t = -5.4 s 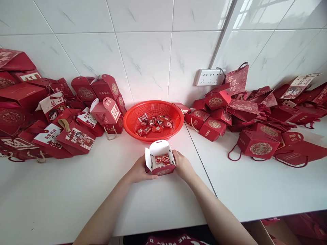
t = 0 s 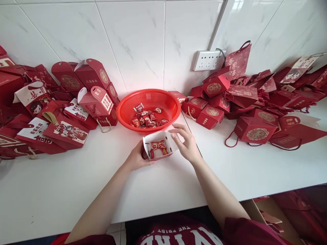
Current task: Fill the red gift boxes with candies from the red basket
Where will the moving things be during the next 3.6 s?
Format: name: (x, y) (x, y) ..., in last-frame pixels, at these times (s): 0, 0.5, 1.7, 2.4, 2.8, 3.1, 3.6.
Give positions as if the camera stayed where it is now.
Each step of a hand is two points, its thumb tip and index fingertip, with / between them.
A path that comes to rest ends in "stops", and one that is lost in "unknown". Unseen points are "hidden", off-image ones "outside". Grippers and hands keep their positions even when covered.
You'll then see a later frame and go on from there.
red gift box with gold round emblem: (158, 148) (157, 146) (155, 150) (52, 66) (84, 82) stops
right hand: (174, 135)/(171, 133) (170, 146)/(166, 133) (160, 147)/(154, 144) (162, 148)/(156, 143) (161, 148)/(155, 144) (160, 150)/(154, 146) (160, 150)/(154, 147)

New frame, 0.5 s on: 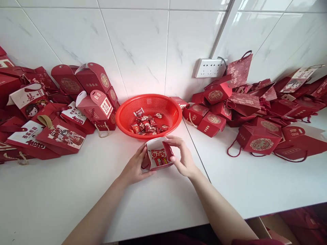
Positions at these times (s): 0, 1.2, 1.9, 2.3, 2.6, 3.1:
red gift box with gold round emblem: (159, 156) (156, 160) (53, 69) (86, 85) stops
right hand: (172, 157)/(168, 142) (161, 156)/(155, 153) (163, 158)/(157, 152) (162, 157)/(156, 153) (161, 159)/(155, 155) (161, 159)/(155, 155)

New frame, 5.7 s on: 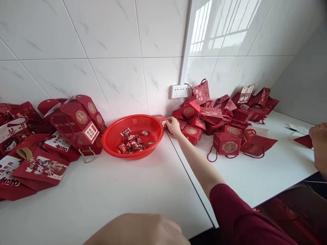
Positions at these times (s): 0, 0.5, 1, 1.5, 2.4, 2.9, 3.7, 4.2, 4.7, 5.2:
red gift box with white double-happiness label: (161, 122) (159, 120) (160, 120) (161, 104) (148, 197) (144, 193) (147, 189) stops
right hand: (167, 121)/(167, 119) (157, 122)/(166, 117) (160, 120)/(165, 119) (171, 108)/(170, 103) (158, 183)/(151, 186) (155, 182)/(156, 183) (159, 182)/(164, 189) (160, 179)/(160, 190) (160, 178)/(160, 190) (149, 187)/(153, 176)

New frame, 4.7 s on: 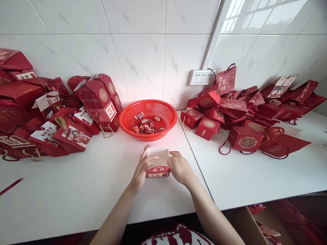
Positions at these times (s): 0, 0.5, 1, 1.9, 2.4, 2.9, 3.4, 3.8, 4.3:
red gift box with white double-happiness label: (158, 163) (157, 164) (157, 169) (162, 156) (161, 156) (159, 156) stops
left hand: (148, 162)/(158, 156) (158, 173)/(153, 155) (160, 180)/(149, 149) (154, 173)/(147, 142) unknown
right hand: (169, 158)/(168, 168) (159, 163)/(163, 154) (157, 183)/(148, 149) (154, 125)/(153, 124) unknown

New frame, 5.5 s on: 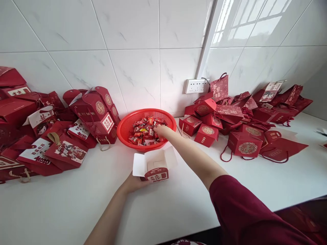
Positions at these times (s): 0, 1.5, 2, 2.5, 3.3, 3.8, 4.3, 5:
handful of red wrapped candies: (156, 132) (158, 153) (157, 160) (155, 163) (153, 168) (153, 169) (152, 169) (156, 171)
pale pink candy packet: hidden (148, 142) (148, 142) (148, 142) (148, 142) (148, 142) (142, 135) (153, 133)
left hand: (153, 181)/(154, 172) (154, 181)/(156, 168) (154, 183)/(152, 163) unknown
right hand: (161, 141)/(153, 133) (164, 161)/(149, 153) (163, 156)/(153, 153) (162, 155)/(153, 152) (173, 134)/(170, 134) (154, 145)/(143, 140) (149, 139)/(147, 140) (157, 122)/(152, 126)

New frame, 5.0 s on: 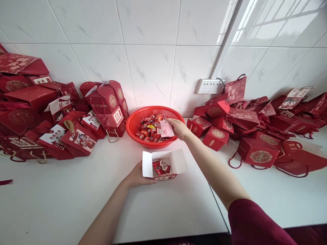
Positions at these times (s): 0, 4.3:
right hand: (167, 118)/(161, 123) (168, 152)/(162, 155)

